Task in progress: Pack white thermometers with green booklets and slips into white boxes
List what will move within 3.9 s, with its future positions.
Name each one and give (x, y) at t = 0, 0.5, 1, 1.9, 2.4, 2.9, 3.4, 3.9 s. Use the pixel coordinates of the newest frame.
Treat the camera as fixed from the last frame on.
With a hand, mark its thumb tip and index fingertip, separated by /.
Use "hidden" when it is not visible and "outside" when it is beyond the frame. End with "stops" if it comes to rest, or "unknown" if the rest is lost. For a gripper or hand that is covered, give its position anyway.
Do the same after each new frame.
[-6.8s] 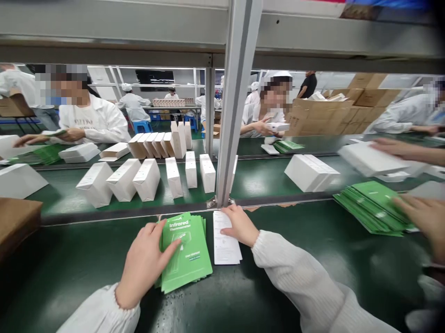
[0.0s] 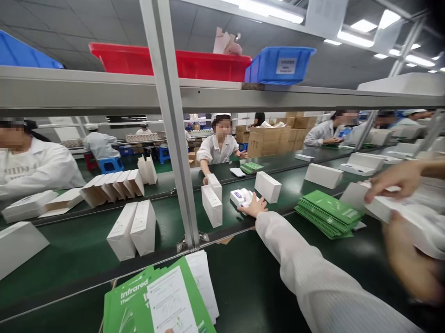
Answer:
white thermometer in tray: (243, 198) (238, 203) (251, 207) outside outside outside (214, 300) (201, 294)
right hand: (240, 208)/(255, 193) (239, 214)/(250, 195) (264, 226)/(262, 195) outside outside (211, 329)/outside (226, 254)/(209, 256) (214, 242)/(201, 248)

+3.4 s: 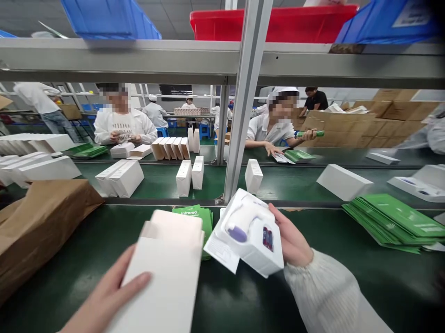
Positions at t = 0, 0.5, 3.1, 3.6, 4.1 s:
white thermometer in tray: (249, 231) (239, 225) hidden hidden hidden
white box: (161, 277) (226, 293) hidden hidden outside
left hand: (149, 265)/(146, 247) (219, 273)/(214, 244) unknown
right hand: (265, 207)/(249, 205) (255, 197)/(243, 198) unknown

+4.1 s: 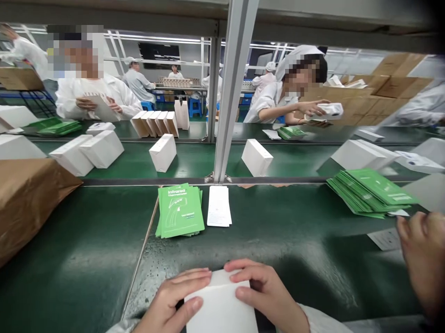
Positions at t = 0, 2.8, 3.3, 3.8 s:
white box: (221, 305) (150, 153) stops

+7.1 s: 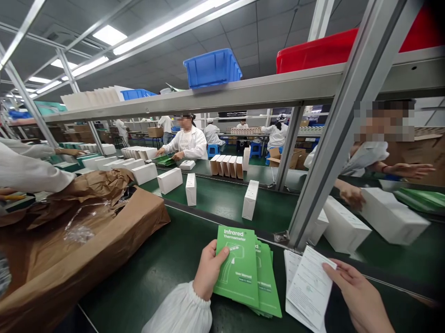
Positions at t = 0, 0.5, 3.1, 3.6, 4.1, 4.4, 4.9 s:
green booklet: (237, 265) (257, 280) hidden hidden outside outside outside
white paper slip: (311, 285) (314, 295) hidden hidden outside outside hidden
left hand: (228, 247)/(232, 244) (249, 261)/(250, 250) unknown
right hand: (320, 261)/(327, 261) (331, 259)/(331, 252) outside outside outside outside/(384, 324) outside/(321, 324)

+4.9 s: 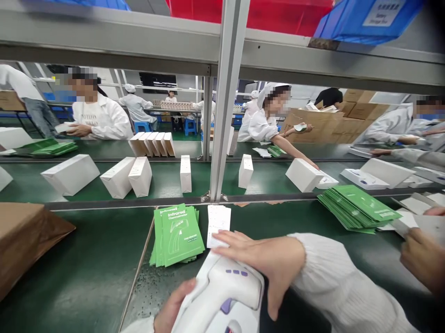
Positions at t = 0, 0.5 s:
green booklet: (202, 284) (199, 269)
left hand: (196, 276)/(222, 279) (195, 289)/(225, 291)
right hand: (278, 329)/(214, 249) (244, 276)/(223, 264)

